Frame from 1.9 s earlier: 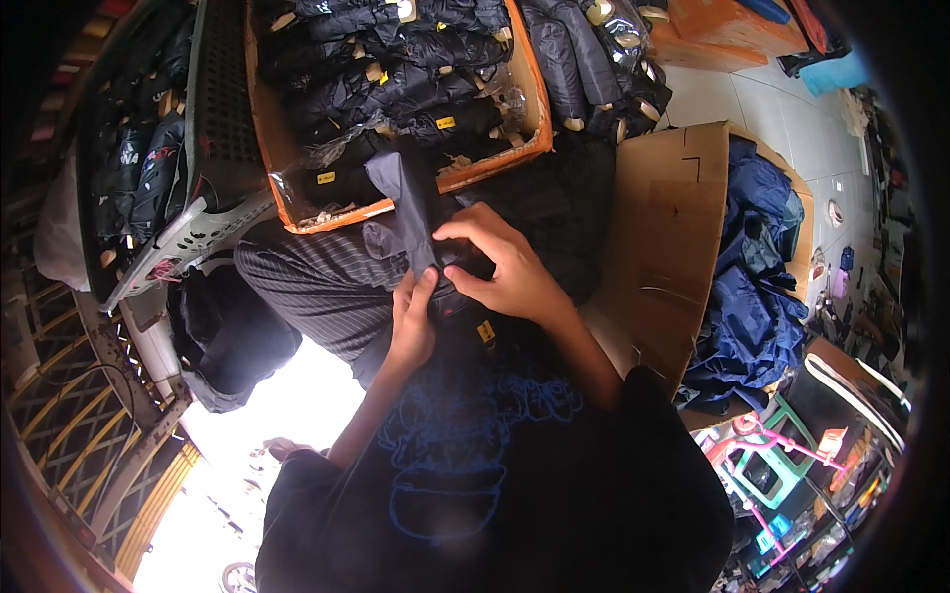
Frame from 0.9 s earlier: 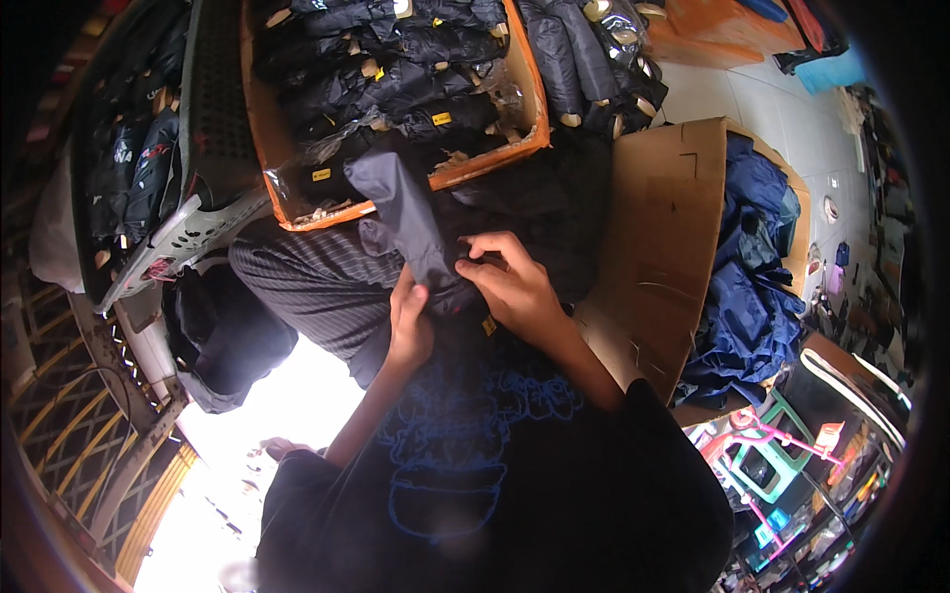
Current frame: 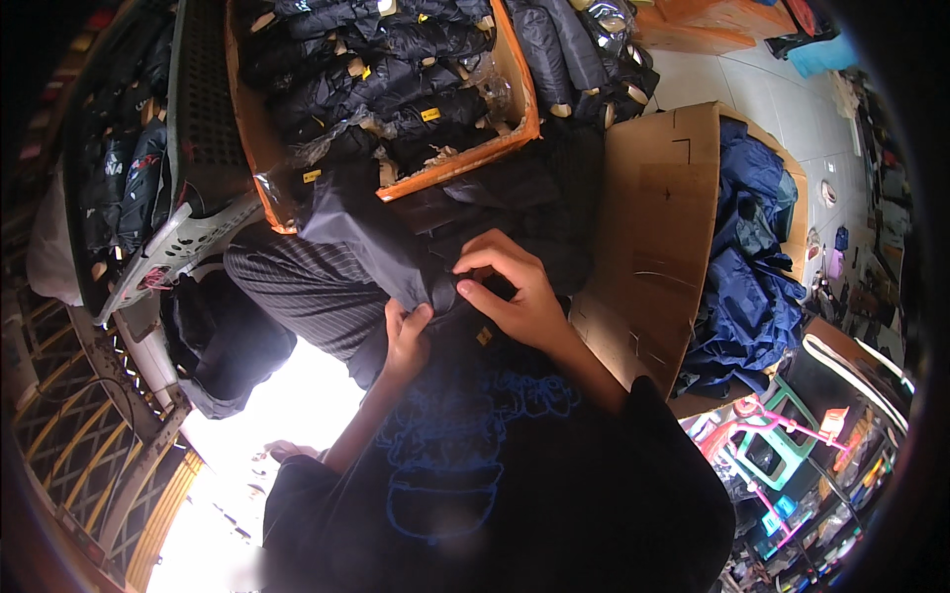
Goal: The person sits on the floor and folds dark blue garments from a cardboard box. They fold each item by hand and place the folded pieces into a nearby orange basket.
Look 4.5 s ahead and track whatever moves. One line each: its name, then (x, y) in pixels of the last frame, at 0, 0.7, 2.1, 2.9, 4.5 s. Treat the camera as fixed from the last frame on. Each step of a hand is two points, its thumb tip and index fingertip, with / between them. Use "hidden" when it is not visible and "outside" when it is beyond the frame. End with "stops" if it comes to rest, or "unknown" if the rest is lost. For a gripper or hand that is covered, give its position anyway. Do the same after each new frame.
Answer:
dark grey fabric umbrella sleeve: (377, 245) (390, 234) (442, 201) (418, 206) (402, 221)
folded black umbrella with yellow sticker: (451, 313) (454, 314) (465, 299) (457, 297) (457, 306)
left hand: (420, 307)/(430, 278) (424, 301)/(446, 257) (435, 266)/(446, 261) (436, 240)/(457, 217) (449, 284)/(432, 248)
right hand: (468, 280)/(460, 270) (445, 242)/(458, 241) (471, 267)/(483, 254) (451, 287)/(451, 258) (457, 261)/(462, 240)

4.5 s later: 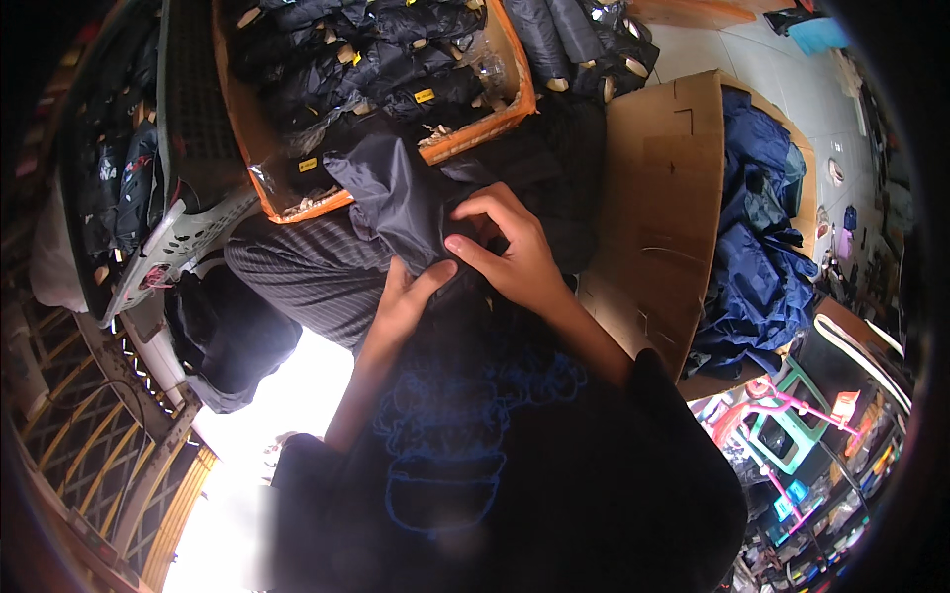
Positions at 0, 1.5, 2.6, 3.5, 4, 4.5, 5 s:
dark grey fabric umbrella sleeve: (398, 203) (393, 210) (393, 221) (414, 222) (400, 220) (399, 207) (402, 209)
folded black umbrella with yellow sticker: (457, 288) (457, 305) (457, 315) (462, 321) (453, 313) (448, 302) (447, 301)
left hand: (448, 266)/(431, 230) (433, 293)/(436, 254) (442, 309)/(438, 266) (454, 313)/(443, 263) (415, 301)/(431, 244) (426, 256)/(431, 237) (405, 261)/(435, 241)
right hand: (455, 242)/(460, 219) (464, 268)/(471, 260) (467, 277)/(474, 267) (488, 260)/(493, 252) (459, 291)/(474, 256) (442, 304)/(442, 264) (432, 293)/(430, 266)

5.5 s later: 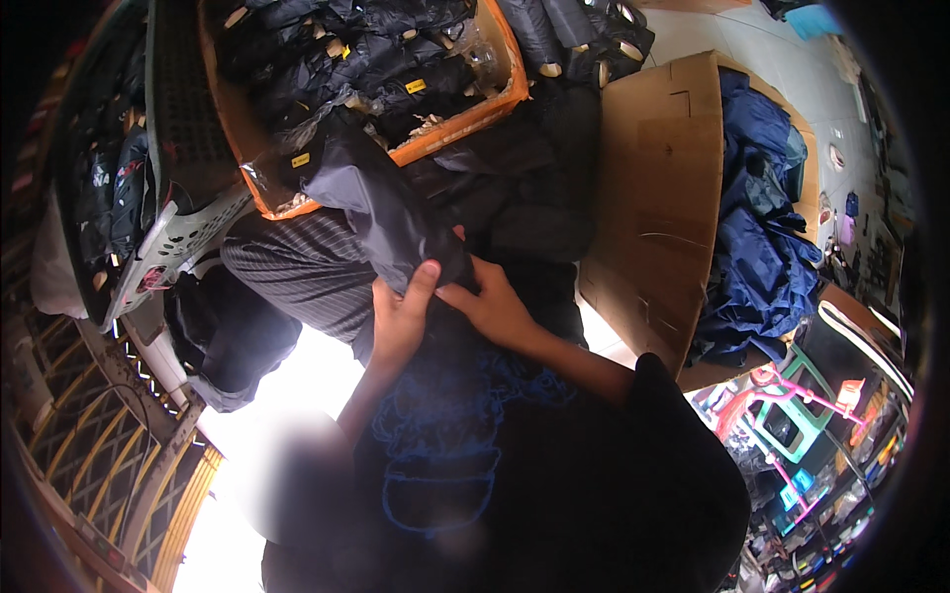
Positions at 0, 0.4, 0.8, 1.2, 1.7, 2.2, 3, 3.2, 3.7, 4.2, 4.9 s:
dark grey fabric umbrella sleeve: (383, 208) (384, 218) (374, 212) (381, 221) (374, 217) (294, 206) (277, 193) (291, 179) (291, 175) (296, 209) (292, 151)
folded black umbrella with yellow sticker: (447, 298) (450, 308) (440, 303) (442, 303) (444, 295) (410, 265) (409, 267) (415, 267) (426, 254) (439, 243) (410, 236)
left hand: (433, 261)/(442, 237) (438, 277)/(426, 246) (416, 268)/(420, 208) (429, 266)/(427, 226) (420, 260)/(437, 233) (335, 279)/(385, 161) (371, 262)/(390, 173) (386, 244)/(393, 162) (362, 248)/(389, 142) (444, 252)/(411, 143) (351, 233)/(346, 164)
right hand: (436, 292)/(432, 260) (442, 256)/(437, 219) (430, 280)/(420, 251) (434, 319)/(427, 250) (425, 298)/(429, 262) (393, 279)/(386, 221) (391, 271)/(387, 199) (391, 275)/(408, 193) (402, 277)/(410, 196) (404, 279)/(414, 206) (432, 236)/(429, 188)

